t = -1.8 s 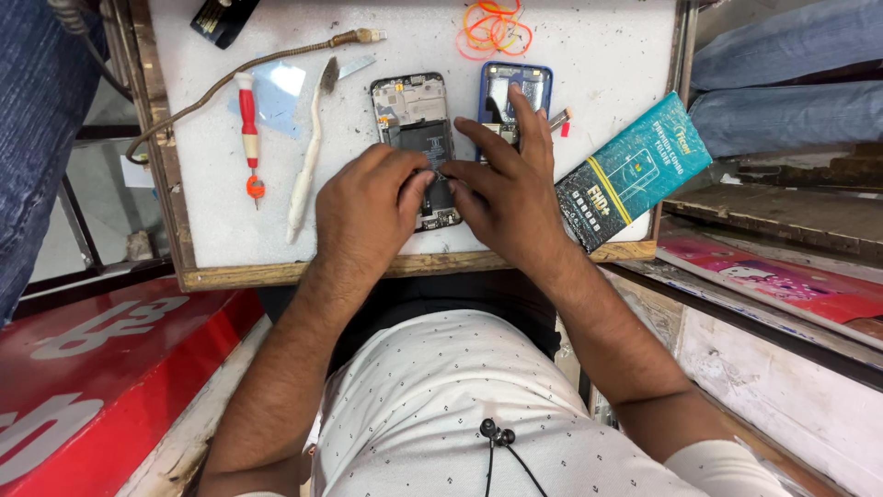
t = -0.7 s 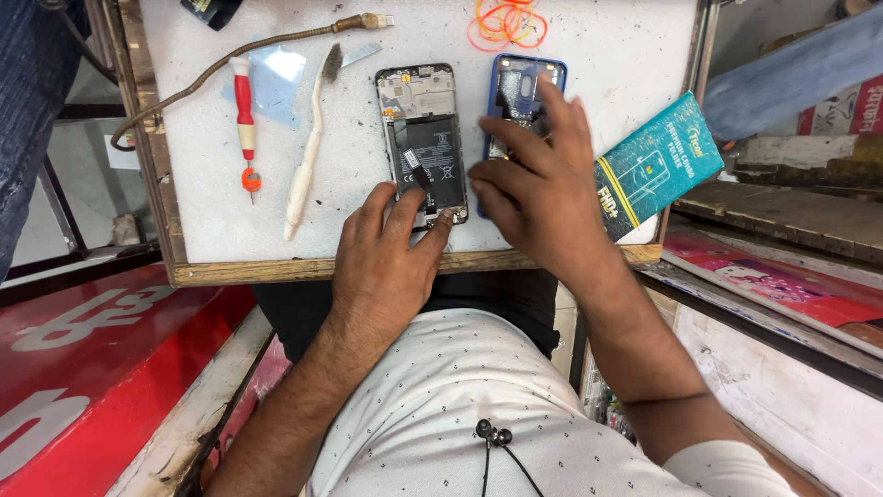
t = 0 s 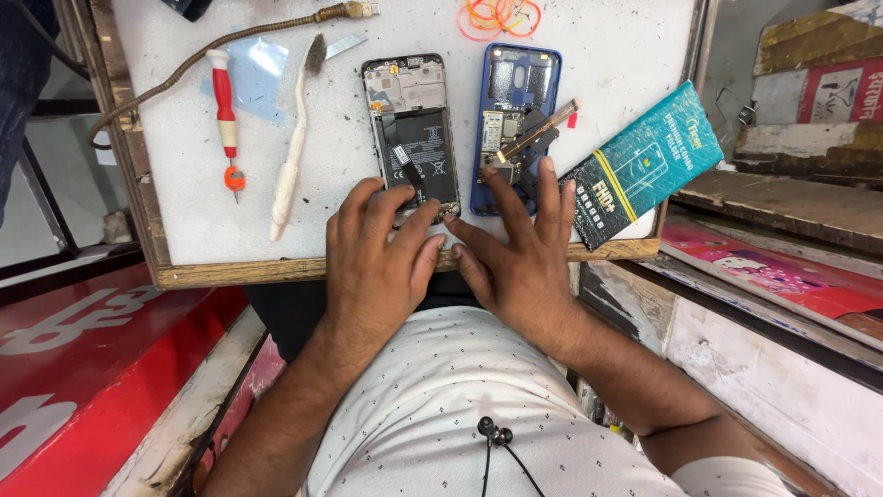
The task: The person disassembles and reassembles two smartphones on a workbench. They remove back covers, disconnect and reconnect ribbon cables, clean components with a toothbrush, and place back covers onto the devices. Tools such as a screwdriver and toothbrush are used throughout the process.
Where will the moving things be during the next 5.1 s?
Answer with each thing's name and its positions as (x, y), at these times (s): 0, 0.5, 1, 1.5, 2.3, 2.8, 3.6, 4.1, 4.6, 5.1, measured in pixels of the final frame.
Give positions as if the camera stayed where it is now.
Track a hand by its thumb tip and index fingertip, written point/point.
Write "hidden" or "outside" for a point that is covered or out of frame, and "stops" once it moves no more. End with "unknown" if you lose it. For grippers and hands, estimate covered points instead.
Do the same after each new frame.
white toothbrush: (298, 137) (298, 137) (298, 137) (298, 137) (472, 219) (473, 230) (472, 229) (450, 205) (397, 228) (429, 245)
black and copper ribbon cable: (538, 130) (538, 130) (538, 130) (517, 140) hidden hidden hidden (489, 240) (509, 253) (528, 265)
left hand: (443, 241)/(434, 206) (426, 183)/(415, 174) (424, 176)/(405, 172) (371, 193)/(355, 171) (443, 247)/(466, 201) (462, 241)/(466, 218) (461, 237)/(460, 223) (472, 230)/(458, 189) (446, 225)/(435, 216) (476, 264)/(470, 258)
right hand: (456, 253)/(454, 224) (476, 253)/(466, 231) (588, 141)/(574, 113) (522, 156)/(517, 136) (537, 200)/(515, 186) (520, 215)/(500, 203) (525, 205)/(504, 202) (485, 238)/(484, 185) (530, 200)/(521, 168) (551, 205)/(523, 192)

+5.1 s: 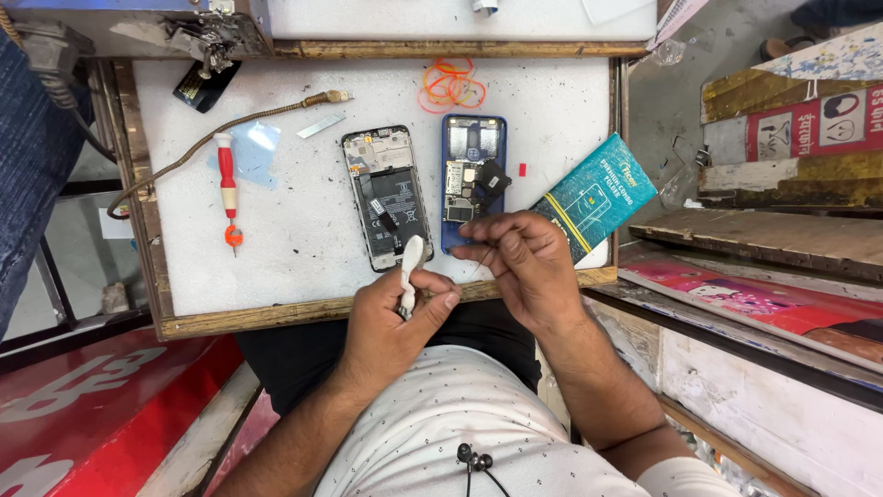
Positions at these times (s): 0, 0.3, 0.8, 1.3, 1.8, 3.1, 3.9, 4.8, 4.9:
white toothbrush: (408, 283) (428, 271) (443, 270) (442, 264) (444, 266) (299, 237) stops
black and copper ribbon cable: (480, 288) (488, 294) (483, 304) (488, 303) (494, 307) (439, 311) (374, 308) (403, 400) (395, 373)
left hand: (455, 298)/(449, 293) (420, 280)/(417, 274) (432, 283)/(424, 268) (431, 278)/(425, 266) (432, 279)/(430, 268) (405, 295)/(404, 286) (360, 266)/(367, 252) (399, 378)/(403, 359) (390, 355)/(395, 332)
right hand: (513, 238)/(488, 230) (483, 253)/(468, 234) (474, 265)/(457, 258) (479, 259)/(461, 252) (483, 262)/(464, 257) (439, 291)/(412, 272) (428, 259)/(425, 244) (478, 349)/(478, 341) (475, 326)/(472, 319)

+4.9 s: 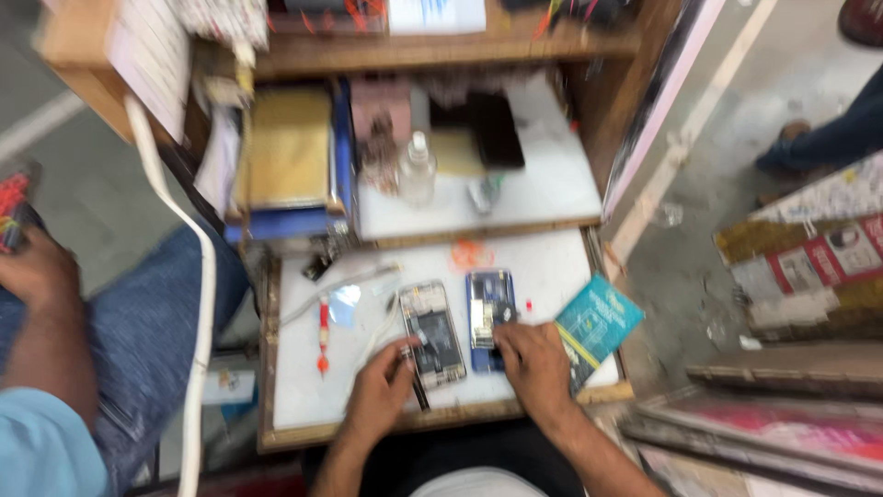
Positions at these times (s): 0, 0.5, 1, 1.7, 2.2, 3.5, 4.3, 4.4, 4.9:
black and copper ribbon cable: (418, 382) (413, 255) (425, 232) (428, 230) (433, 229) stops
open phone chassis with battery: (432, 333) (432, 333) (432, 333) (432, 333) (432, 333) (411, 214) stops
left hand: (414, 364)/(419, 341) (407, 235)/(403, 200) (424, 211)/(420, 179) (418, 206)/(420, 176) (425, 206)/(425, 174) stops
right hand: (499, 338)/(496, 330) (488, 298)/(475, 289) (462, 296)/(454, 278) (460, 294)/(455, 273) (469, 292)/(455, 272) (457, 289)/(452, 266) stops

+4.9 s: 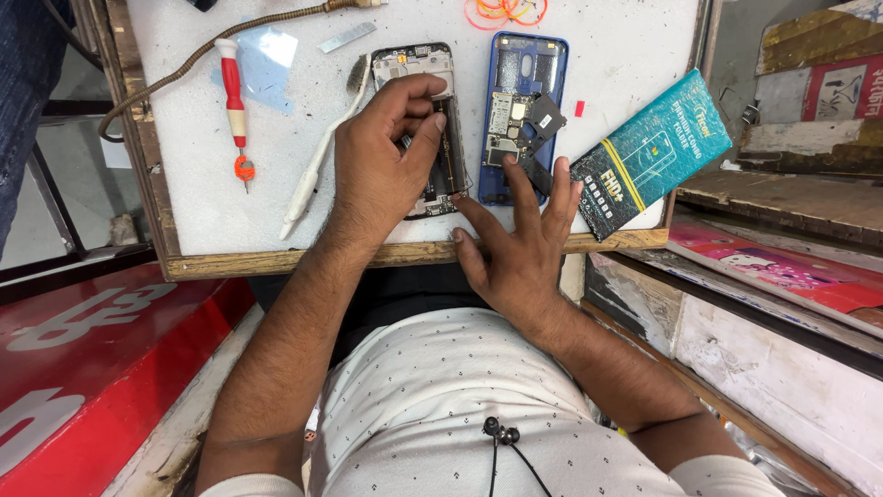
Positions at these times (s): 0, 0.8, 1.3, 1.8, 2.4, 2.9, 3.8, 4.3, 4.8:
black phone speaker module: (537, 174) (537, 174) (537, 174) (537, 174) (537, 174) (537, 174) (537, 174) (537, 174) (561, 180)
left hand: (440, 121)/(438, 85) (442, 122)/(442, 90) (443, 123)/(442, 87) (441, 124)/(438, 85) (440, 125)/(439, 90) (412, 169)/(413, 135) (418, 215)/(415, 183) (410, 199)/(411, 175) (399, 192)/(403, 173)
right hand: (458, 230)/(460, 203) (460, 231)/(463, 206) (459, 230)/(461, 204) (459, 231)/(458, 205) (458, 231)/(456, 205) (455, 237)/(452, 203) (479, 243)/(470, 212) (542, 203)/(554, 173) (541, 192)/(559, 158)

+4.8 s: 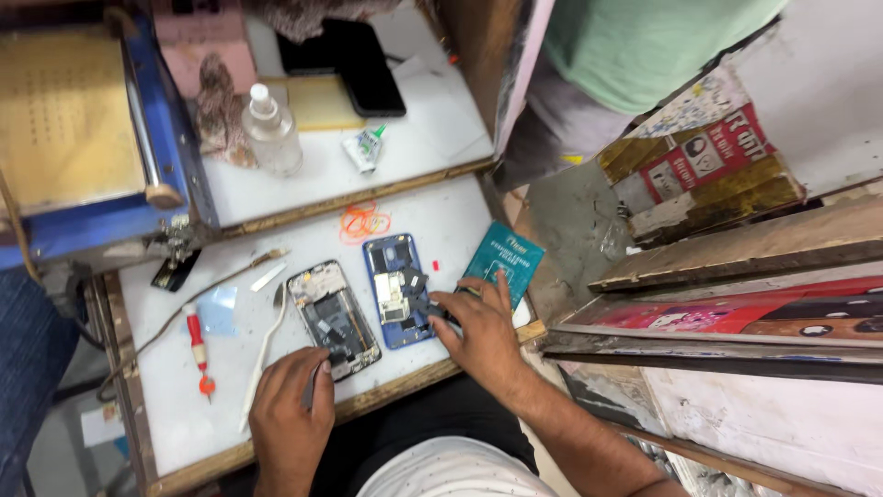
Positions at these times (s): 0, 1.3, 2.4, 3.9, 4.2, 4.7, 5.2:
black phone speaker module: (435, 312) (420, 313) (313, 316) (307, 347) (302, 346) (311, 350) (308, 351)
dark purple Vivo smartphone: hidden hidden hidden (583, 73) (583, 73) (562, 167) (469, 198)
left hand: (324, 366)/(322, 351) (405, 317)/(401, 301) (303, 335)/(291, 317) (306, 371)/(303, 351) (303, 370)/(300, 351) (310, 377)/(309, 357) (307, 376)/(306, 356)
right hand: (434, 323)/(434, 296) (447, 300)/(433, 289) (424, 329)/(416, 317) (468, 268)/(453, 250) (605, 119)/(630, 71) (563, 198)/(598, 172) (482, 213)/(499, 195)

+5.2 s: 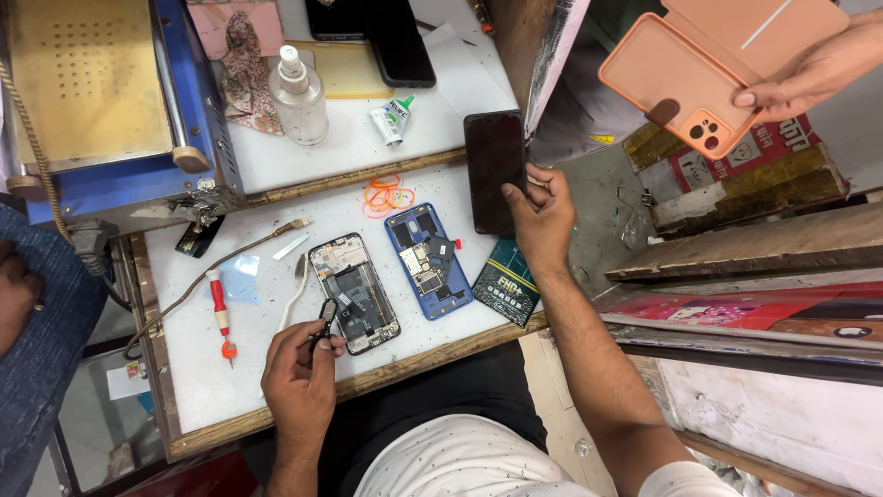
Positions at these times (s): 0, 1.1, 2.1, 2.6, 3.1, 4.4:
white toothbrush: (287, 312) (287, 312) (287, 312) (287, 312) (268, 307) (278, 318)
black phone speaker module: (326, 318) (388, 356) (321, 358) hidden hidden (446, 345)
left hand: (324, 342)/(324, 323) (362, 365)/(368, 353) (312, 348)/(317, 337) (315, 330)/(316, 303) (306, 345)/(316, 314) (452, 358)/(439, 329)
right hand: (508, 187)/(528, 169) (428, 356)/(420, 327) (401, 355)/(391, 335) (403, 384)/(387, 343) (422, 373)/(407, 350) (464, 346)/(464, 344)

